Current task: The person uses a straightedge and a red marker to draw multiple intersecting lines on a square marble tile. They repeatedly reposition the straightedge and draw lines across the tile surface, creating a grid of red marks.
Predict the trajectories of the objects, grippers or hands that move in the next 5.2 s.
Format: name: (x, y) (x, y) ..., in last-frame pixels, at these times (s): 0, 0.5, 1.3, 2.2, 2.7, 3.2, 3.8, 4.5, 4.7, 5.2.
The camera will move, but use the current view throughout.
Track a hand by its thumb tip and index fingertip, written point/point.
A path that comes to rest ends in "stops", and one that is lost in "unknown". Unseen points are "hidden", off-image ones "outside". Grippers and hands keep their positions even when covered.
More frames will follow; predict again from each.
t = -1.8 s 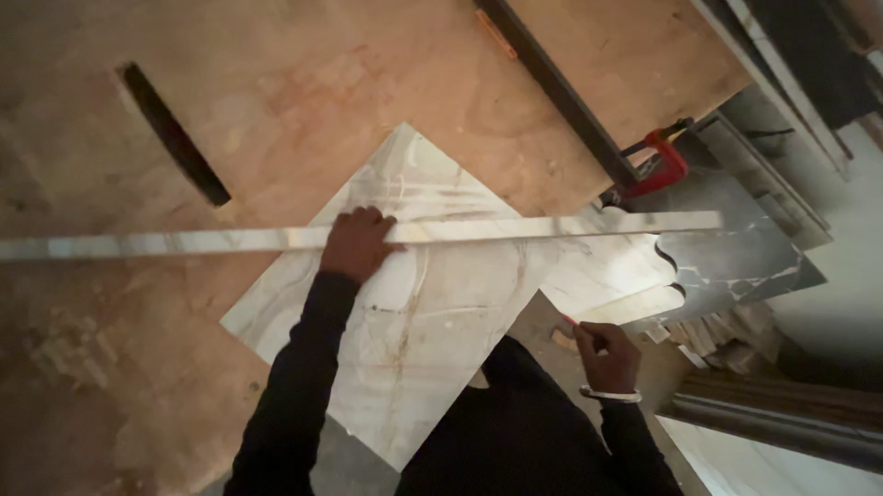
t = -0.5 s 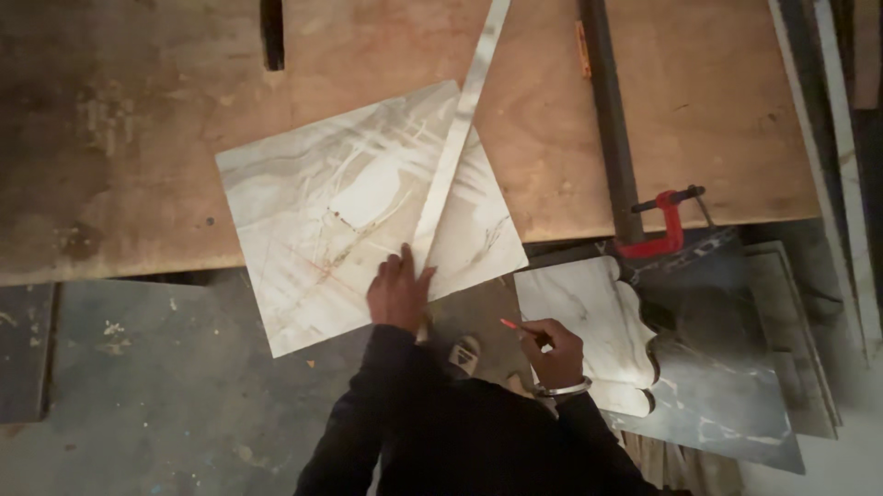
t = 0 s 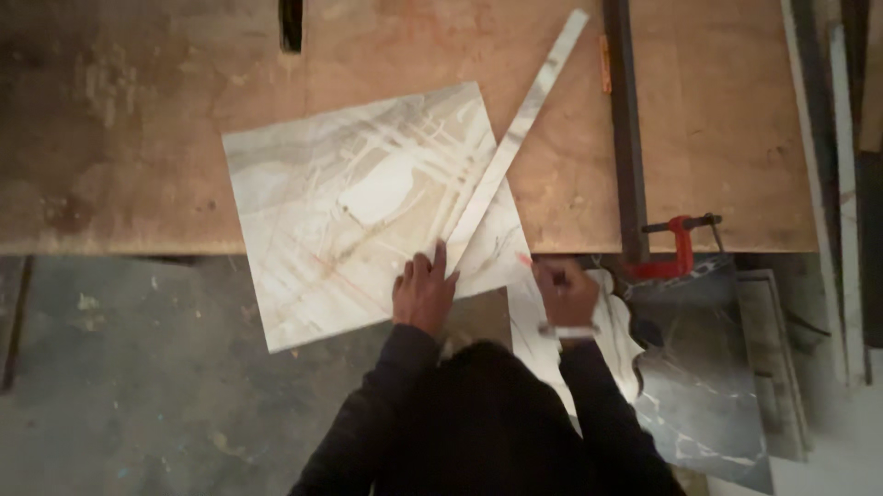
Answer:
long marble straightedge strip: (433, 276) (434, 281) (434, 282) (213, 291) (141, 230) (167, 206) (166, 212) (184, 216) (194, 220) (171, 238)
red marker: (537, 267) (516, 203) (456, 360) (547, 274) (525, 254) (502, 261) (516, 289) (452, 246) (400, 219) (465, 246)
left hand: (456, 274)/(440, 241) (457, 278)/(443, 245) (457, 275)/(440, 247) (229, 315)/(198, 297) (167, 242)/(127, 225) (192, 223)/(145, 199) (184, 221)/(150, 203) (201, 222)/(170, 204) (212, 223)/(177, 204) (182, 261)/(151, 242)
right hand: (538, 265)/(544, 264) (510, 202)/(517, 204) (450, 369)/(457, 365) (554, 267)/(548, 273) (535, 253)/(530, 262) (507, 263)/(513, 262) (516, 287)/(522, 285) (447, 247)/(454, 235) (402, 219)/(402, 211) (466, 247)/(467, 239)

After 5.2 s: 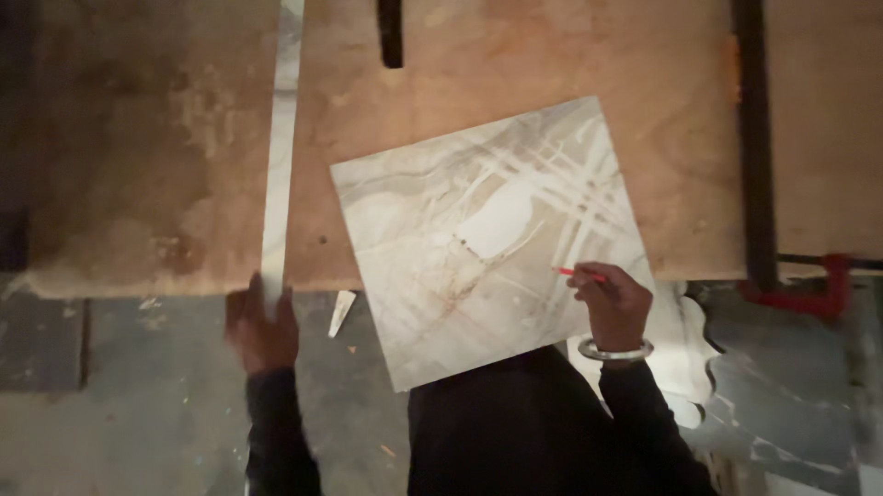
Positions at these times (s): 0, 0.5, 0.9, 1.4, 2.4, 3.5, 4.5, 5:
long marble straightedge strip: (273, 269) (368, 254) (353, 264) (365, 245) (361, 257) (369, 258) (372, 255) (380, 242)
red marker: (579, 274) (553, 287) (546, 284) (533, 278) (492, 272) (455, 217) (545, 151) (540, 297)
left hand: (286, 292)/(255, 275) (382, 262)/(368, 232) (402, 252)/(392, 224) (400, 231)/(389, 205) (399, 235)/(398, 213) (400, 242)/(383, 236) (391, 249)/(366, 228) (407, 239)/(393, 211)
right hand: (581, 276)/(580, 266) (549, 288)/(553, 278) (540, 283)/(542, 274) (529, 277)/(529, 267) (486, 273)/(489, 264) (449, 218)/(451, 215) (542, 150)/(547, 149) (543, 298)/(535, 293)

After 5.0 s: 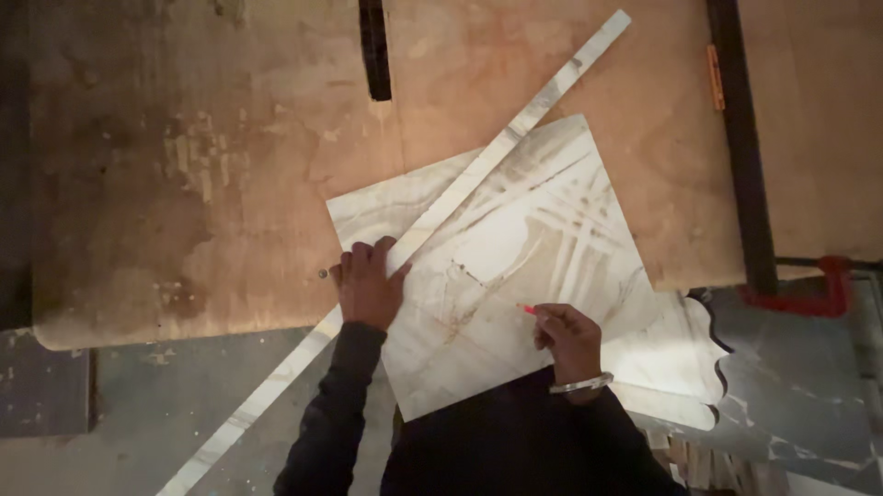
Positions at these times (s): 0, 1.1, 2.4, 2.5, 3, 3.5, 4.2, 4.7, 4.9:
long marble straightedge strip: (379, 271) (417, 309) (406, 326) (405, 328) (403, 333) (420, 344) (466, 348) (505, 344) (506, 343)
red marker: (542, 314) (531, 285) (455, 282) (446, 314) (486, 241) (587, 283) (599, 279) (620, 250) (612, 233)
left hand: (407, 266)/(391, 240) (429, 320)/(411, 288) (425, 338)/(422, 283) (427, 339)/(421, 284) (425, 324)/(420, 283) (433, 341)/(430, 315) (476, 342)/(494, 304) (504, 362)/(525, 321) (509, 361)/(530, 322)
right hand: (545, 315)/(537, 311) (526, 288)/(529, 281) (453, 281)/(450, 282) (439, 317)/(442, 313) (482, 242)/(485, 237) (582, 283)/(578, 277) (593, 280)/(591, 273) (616, 251)/(619, 245) (604, 231)/(611, 227)

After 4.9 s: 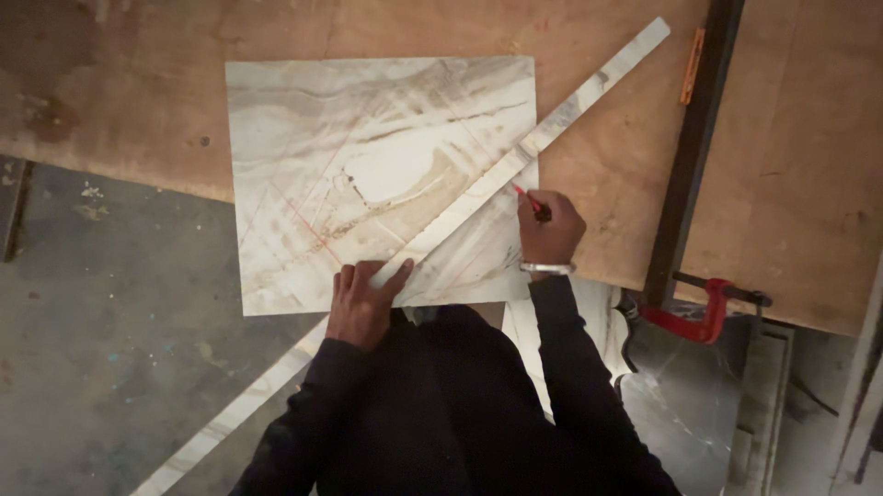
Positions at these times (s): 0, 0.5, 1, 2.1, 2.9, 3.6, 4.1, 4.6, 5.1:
long marble straightedge strip: (384, 276) (388, 273) (392, 271) (398, 266) (390, 275) (344, 230) (350, 230) (363, 222) (352, 233)
red marker: (531, 201) (459, 263) (391, 324) (440, 271) (571, 246) (500, 189) (483, 133) (459, 164) (368, 273)
left hand: (382, 295)/(413, 262) (374, 313)/(412, 262) (384, 316)/(412, 263) (364, 301)/(412, 260) (398, 287)/(403, 250) (351, 245)/(366, 222) (352, 259)/(367, 223) (351, 264)/(370, 221) (367, 267)/(370, 222)
right hand: (524, 196)/(531, 195) (448, 257)/(453, 260) (382, 325)/(391, 322) (434, 270)/(437, 265) (563, 238)/(568, 232) (492, 182)/(501, 182) (473, 123)/(481, 131) (447, 157)/(456, 161) (362, 278)/(363, 270)

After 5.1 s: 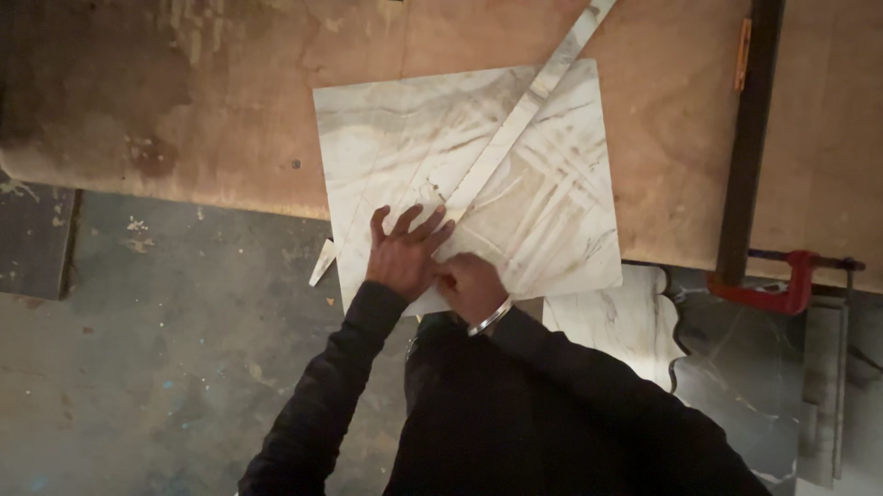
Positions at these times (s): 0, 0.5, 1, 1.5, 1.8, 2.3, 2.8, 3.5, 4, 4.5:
white marble tile: (469, 187) (469, 187) (469, 187) (471, 196) (473, 191) (460, 152) (438, 151) stops
long marble straightedge strip: (430, 240) (423, 251) (340, 258) (332, 279) (311, 261) (329, 204) (338, 222) (385, 222) stops
red marker: (444, 277) (545, 255) (612, 256) (610, 269) (605, 288) (566, 292) (560, 269) (547, 217) (515, 95) (476, 155)
left hand: (446, 271)/(447, 228) (442, 260)/(422, 216) (334, 306)/(314, 284) (349, 325)/(333, 310) (338, 297)/(322, 285) (337, 223)/(314, 208) (336, 268)/(315, 237) (391, 229)/(411, 188) (389, 233)/(412, 187) (411, 251)/(415, 187)
right hand: (439, 283)/(439, 274) (536, 253)/(540, 250) (622, 257)/(609, 264) (616, 269)/(612, 270) (615, 289)/(610, 289) (563, 288)/(558, 296) (564, 263)/(552, 272) (543, 220)/(543, 223) (507, 90)/(511, 88) (463, 152)/(467, 148)

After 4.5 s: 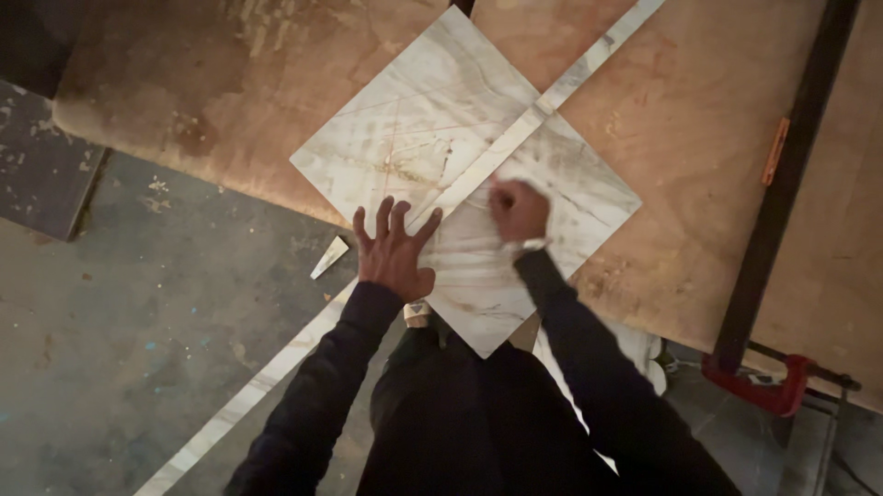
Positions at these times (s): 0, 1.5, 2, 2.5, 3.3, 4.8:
long marble straightedge strip: (402, 240) (356, 212) (322, 219) (296, 222) (329, 225) (381, 193)
red marker: (501, 193) (543, 325) (511, 327) (423, 353) (441, 326) (413, 48)
left hand: (420, 273)/(437, 213) (339, 250)/(320, 205) (320, 256)/(302, 225) (297, 264)/(277, 231) (340, 254)/(314, 226) (388, 239)/(384, 182)
right hand: (489, 188)/(494, 185) (539, 326)/(541, 316) (519, 324)/(513, 321) (428, 348)/(424, 343) (441, 325)/(437, 324) (403, 47)/(410, 46)

